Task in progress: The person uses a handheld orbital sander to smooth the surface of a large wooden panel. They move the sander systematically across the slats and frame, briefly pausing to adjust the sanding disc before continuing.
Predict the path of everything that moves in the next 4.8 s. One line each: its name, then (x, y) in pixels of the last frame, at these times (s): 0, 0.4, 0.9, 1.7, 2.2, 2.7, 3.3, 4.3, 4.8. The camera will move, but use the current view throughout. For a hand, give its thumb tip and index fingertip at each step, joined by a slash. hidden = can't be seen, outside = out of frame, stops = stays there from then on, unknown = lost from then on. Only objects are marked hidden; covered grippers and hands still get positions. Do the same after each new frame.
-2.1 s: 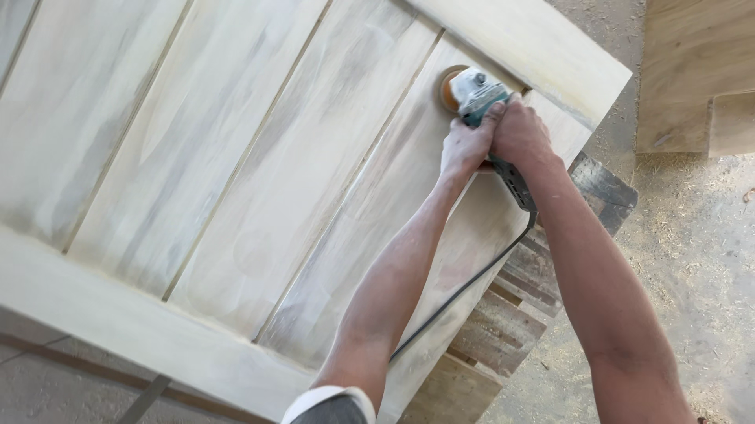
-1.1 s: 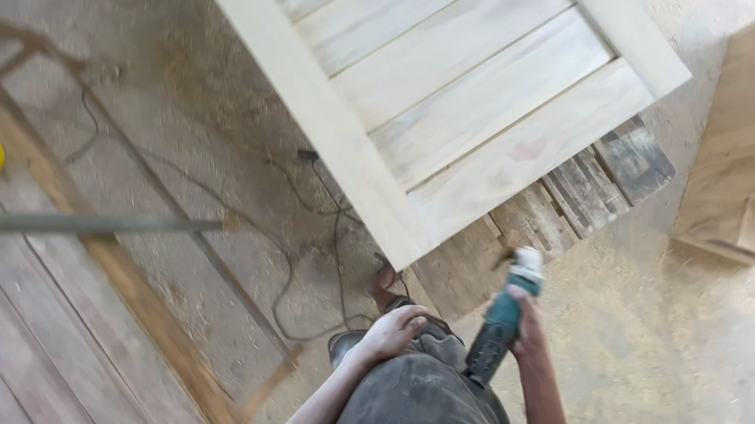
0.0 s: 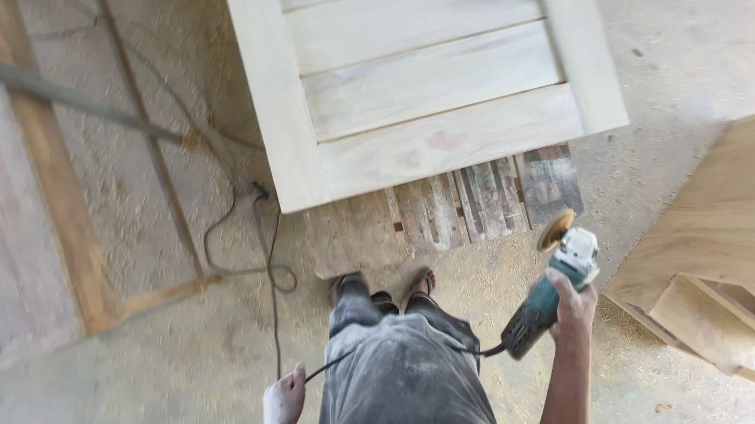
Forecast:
teal corded disc sander: (550, 289) (499, 210) (369, 151) (470, 161) (482, 147) (336, 154) (484, 134) (408, 147) (506, 129)
left hand: (301, 363)/(298, 384) (359, 298)/(352, 292) (374, 154)/(380, 170) (474, 159)/(460, 175) (484, 138)/(465, 154) (337, 148)/(341, 161) (489, 122)/(471, 144) (411, 143)/(403, 158) (512, 119)/(492, 138)
right hand: (552, 272)/(562, 258) (483, 221)/(510, 205) (376, 158)/(381, 148) (474, 173)/(482, 160) (481, 152)/(490, 147) (343, 155)/(350, 152) (487, 137)/(497, 133) (412, 148)/(421, 144) (504, 131)/(518, 127)

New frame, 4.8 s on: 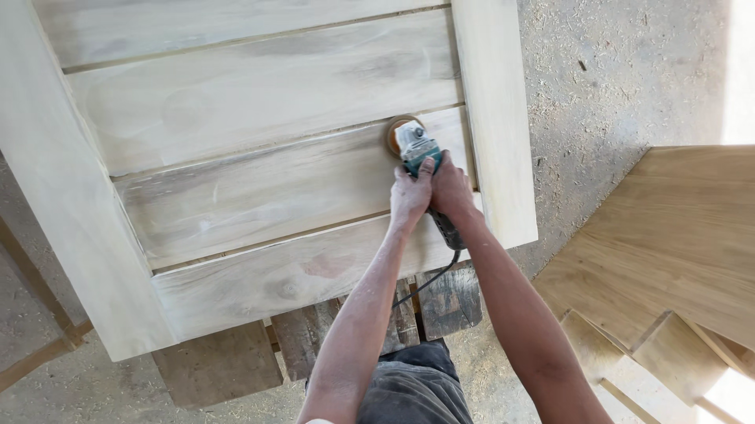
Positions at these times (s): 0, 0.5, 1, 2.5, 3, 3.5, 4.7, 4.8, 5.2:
teal corded disc sander: (425, 165) (420, 176) (273, 199) (375, 216) (426, 180) (426, 201) (256, 228) (291, 222) (388, 203)
left hand: (430, 159)/(409, 169) (425, 170)/(401, 180) (265, 197)/(274, 202) (378, 215)/(363, 224) (437, 178)/(405, 189) (443, 193)/(411, 210) (255, 231)/(255, 239) (292, 223)/(286, 232) (395, 200)/(376, 211)
right hand: (420, 171)/(440, 161) (407, 187)/(434, 172) (273, 207)/(292, 194) (383, 228)/(393, 211) (431, 186)/(440, 182) (429, 201)/(433, 200) (270, 236)/(276, 220) (303, 232)/(309, 215) (396, 212)/(405, 198)

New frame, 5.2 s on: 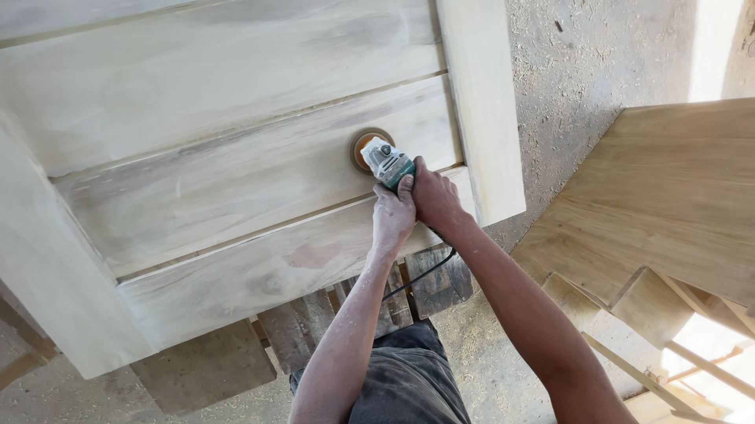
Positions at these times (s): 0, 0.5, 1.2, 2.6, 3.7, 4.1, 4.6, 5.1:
teal corded disc sander: (401, 175) (439, 142) (430, 137) (214, 168) (286, 200) (296, 182) (170, 208) (324, 202)
left hand: (409, 173)/(387, 185) (446, 134)/(415, 149) (441, 134)/(412, 147) (205, 165)/(221, 185) (281, 204)/(284, 217) (285, 182)/(280, 192) (166, 202)/(179, 212) (328, 201)/(317, 214)
right hand: (409, 185)/(417, 170) (436, 152)/(453, 136) (433, 147)/(446, 134) (223, 174)/(239, 163) (302, 212)/(307, 190) (300, 198)/(317, 178) (186, 215)/(190, 195) (334, 215)/(341, 196)

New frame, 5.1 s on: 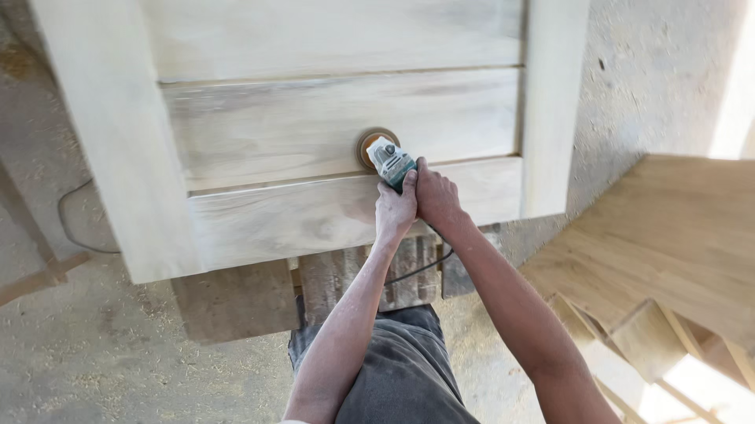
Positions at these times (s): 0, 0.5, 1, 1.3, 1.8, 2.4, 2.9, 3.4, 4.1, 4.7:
teal corded disc sander: (402, 174) (493, 164) (512, 133) (506, 157) (435, 149) (463, 157) (381, 166) (496, 142) (278, 163) (429, 95)
left hand: (411, 173)/(390, 186) (511, 161)/(475, 173) (532, 123)/(491, 141) (525, 148)/(486, 161) (457, 141)/(423, 152) (480, 149)/(446, 163) (392, 164)/(374, 173) (515, 137)/(478, 150) (285, 160)/(288, 172) (442, 89)/(416, 104)
right hand: (411, 188)/(420, 170) (497, 177)/(507, 159) (513, 146)/(524, 131) (501, 167)/(509, 157) (445, 162)/(451, 150) (464, 171)/(475, 156) (398, 180)/(403, 154) (504, 159)/(510, 140) (296, 179)/(304, 164) (433, 127)/(447, 94)

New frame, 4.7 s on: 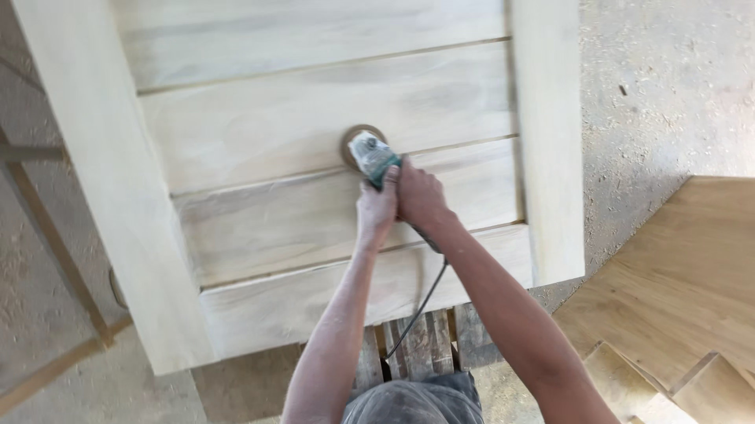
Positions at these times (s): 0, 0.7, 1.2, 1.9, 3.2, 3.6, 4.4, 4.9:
teal corded disc sander: (385, 172) (499, 81) (505, 133) (519, 73) (485, 95) (489, 106) (405, 100) (553, 68)
left hand: (393, 169)/(377, 178) (515, 65)/(483, 89) (521, 121)/(485, 134) (540, 60)/(509, 81) (502, 85)/(473, 110) (509, 98)/(473, 114) (417, 91)/(405, 107) (578, 57)/(532, 80)
right hand: (392, 202)/(404, 169) (494, 88)/(513, 86) (504, 139)/(519, 134) (521, 82)/(534, 83) (488, 100)/(505, 93) (497, 123)/(510, 108) (421, 104)/(428, 97) (550, 81)/(568, 74)

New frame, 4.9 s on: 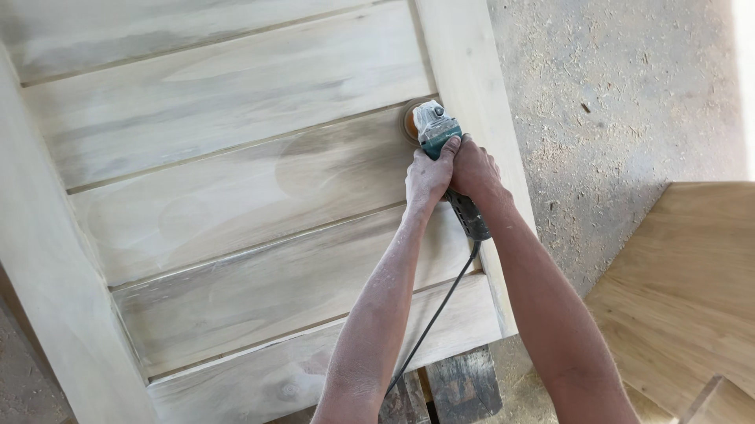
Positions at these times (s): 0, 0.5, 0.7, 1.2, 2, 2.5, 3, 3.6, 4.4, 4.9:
teal corded disc sander: (444, 147) (334, 166) (389, 112) (463, 42) (466, 97) (453, 5) (400, 146) (299, 166) (474, 95) (374, 119)
left hand: (457, 138)/(431, 158) (340, 150)/(335, 170) (392, 111)/(381, 129) (480, 12)/(450, 51) (480, 82)/(451, 107) outside/(445, 29) (406, 136)/(388, 159) (300, 160)/(308, 173) (485, 79)/(452, 106) (381, 110)/(376, 134)
right hand: (444, 158)/(460, 150) (340, 168)/(355, 157) (389, 141)/(407, 123) (459, 45)/(480, 44) (466, 102)/(482, 99) (450, 16)/(468, 15) (398, 157)/(413, 150) (312, 175)/(322, 167) (471, 104)/(485, 99) (385, 129)/(396, 120)

